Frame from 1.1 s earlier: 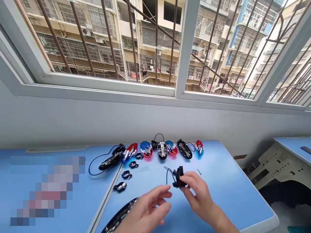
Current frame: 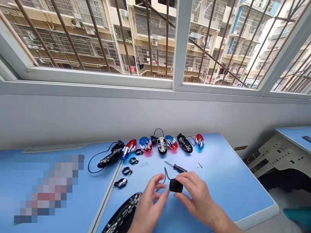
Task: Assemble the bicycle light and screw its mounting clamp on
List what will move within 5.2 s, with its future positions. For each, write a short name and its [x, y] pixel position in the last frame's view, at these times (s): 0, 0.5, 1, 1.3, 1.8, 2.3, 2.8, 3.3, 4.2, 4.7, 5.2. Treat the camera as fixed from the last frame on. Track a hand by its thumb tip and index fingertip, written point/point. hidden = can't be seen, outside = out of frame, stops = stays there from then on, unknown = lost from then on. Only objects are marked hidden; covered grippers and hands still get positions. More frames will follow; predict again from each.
black wired switch with clamp: [176, 186] [177, 193] [171, 175] [173, 177] [178, 179] [177, 180] [175, 179] [172, 180] [171, 179] [172, 178] [174, 175]
small silver screw: [200, 164] [200, 164] [199, 164] [199, 164] [187, 165] [178, 170] [176, 172] [175, 174] hidden hidden hidden
left hand: [168, 188]/[165, 176] [177, 195]/[181, 187] [172, 176]/[176, 174] [171, 176]/[176, 176] [179, 176]/[183, 176] [176, 179]/[180, 177] [176, 179]/[179, 178] [175, 181]/[177, 178] [175, 179]/[178, 175] [170, 181]/[176, 170] [168, 182]/[178, 167]
right hand: [177, 193]/[174, 182] [177, 208]/[178, 190] [201, 166]/[200, 165] [203, 163]/[202, 167] [191, 163]/[191, 164] [185, 172]/[182, 172] [181, 174]/[179, 176] [179, 174]/[177, 176] [179, 176]/[173, 176] [178, 176]/[171, 172] [177, 179]/[171, 170]

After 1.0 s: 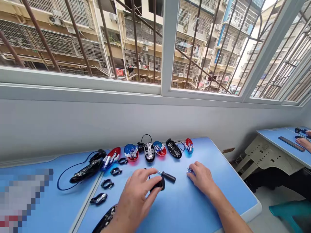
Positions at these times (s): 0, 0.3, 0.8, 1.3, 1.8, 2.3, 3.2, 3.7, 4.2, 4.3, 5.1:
black wired switch with clamp: [158, 184] [160, 187] [166, 188] [165, 189] [162, 189] [159, 190] [158, 188] [160, 187] [162, 184] [162, 184] [160, 199]
small silver screw: [189, 170] [189, 170] [174, 172] [165, 178] [163, 181] [162, 183] hidden hidden hidden hidden hidden
left hand: [159, 186]/[164, 183] [158, 185]/[163, 185] [166, 185]/[170, 184] [163, 188]/[168, 186] [163, 188]/[167, 186] [163, 190]/[165, 187] [163, 188]/[166, 184] [158, 192]/[164, 178] [156, 193]/[166, 174] [157, 194]/[167, 175] [157, 192]/[169, 197]
right hand: [191, 171]/[190, 170] [193, 169]/[192, 173] [180, 170]/[179, 171] [173, 180]/[169, 180] [169, 182]/[167, 184] [167, 183]/[165, 185] [167, 185]/[160, 185] [166, 184]/[158, 181] [165, 188]/[158, 179] [166, 187]/[159, 179] [160, 195]/[160, 180]

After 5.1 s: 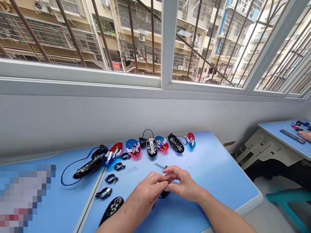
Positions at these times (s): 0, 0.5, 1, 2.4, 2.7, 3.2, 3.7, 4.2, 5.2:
black wired switch with clamp: [164, 192] [165, 191] [164, 181] [165, 183] [165, 178] [162, 179] [163, 181] [163, 182] [160, 184]
tiny silver nut: [190, 166] [190, 166] [190, 166] [184, 165] [162, 166] hidden hidden hidden hidden
left hand: [161, 186]/[173, 190] [159, 187]/[167, 193] [159, 180]/[166, 182] [160, 181]/[163, 180] [161, 178]/[163, 175] [159, 178]/[163, 175] [159, 182]/[162, 179] [158, 184]/[162, 182] [157, 187]/[159, 185]
right hand: [164, 189]/[164, 175] [165, 189]/[161, 181] [170, 179]/[164, 176] [185, 161]/[185, 166] [164, 165]/[163, 169] [163, 171]/[157, 174] [162, 174]/[160, 181] [163, 177]/[160, 183] [161, 178]/[161, 185]

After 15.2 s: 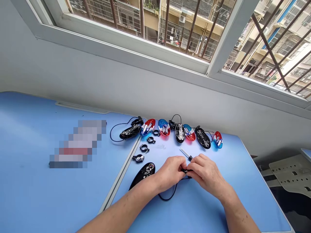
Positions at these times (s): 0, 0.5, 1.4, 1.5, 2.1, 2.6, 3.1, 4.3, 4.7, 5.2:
black wired switch with clamp: [186, 173] [186, 174] [186, 174] [186, 174] [186, 174] [185, 173] [185, 173] [195, 171] [195, 163] [195, 164]
left hand: [184, 174]/[184, 173] [182, 175]/[184, 173] [182, 175]/[184, 173] [183, 175]/[184, 173] [184, 174]/[184, 173] [183, 175]/[184, 173] [184, 174]/[184, 173] [186, 166]/[195, 168] [185, 158]/[185, 163] [185, 161]/[187, 168]
right hand: [188, 170]/[188, 173] [190, 168]/[186, 174] [190, 169]/[187, 175] [189, 169]/[188, 175] [188, 170]/[188, 174] [189, 170]/[188, 174] [187, 170]/[187, 174] [191, 161]/[186, 162] [195, 155]/[191, 152] [195, 160]/[191, 154]

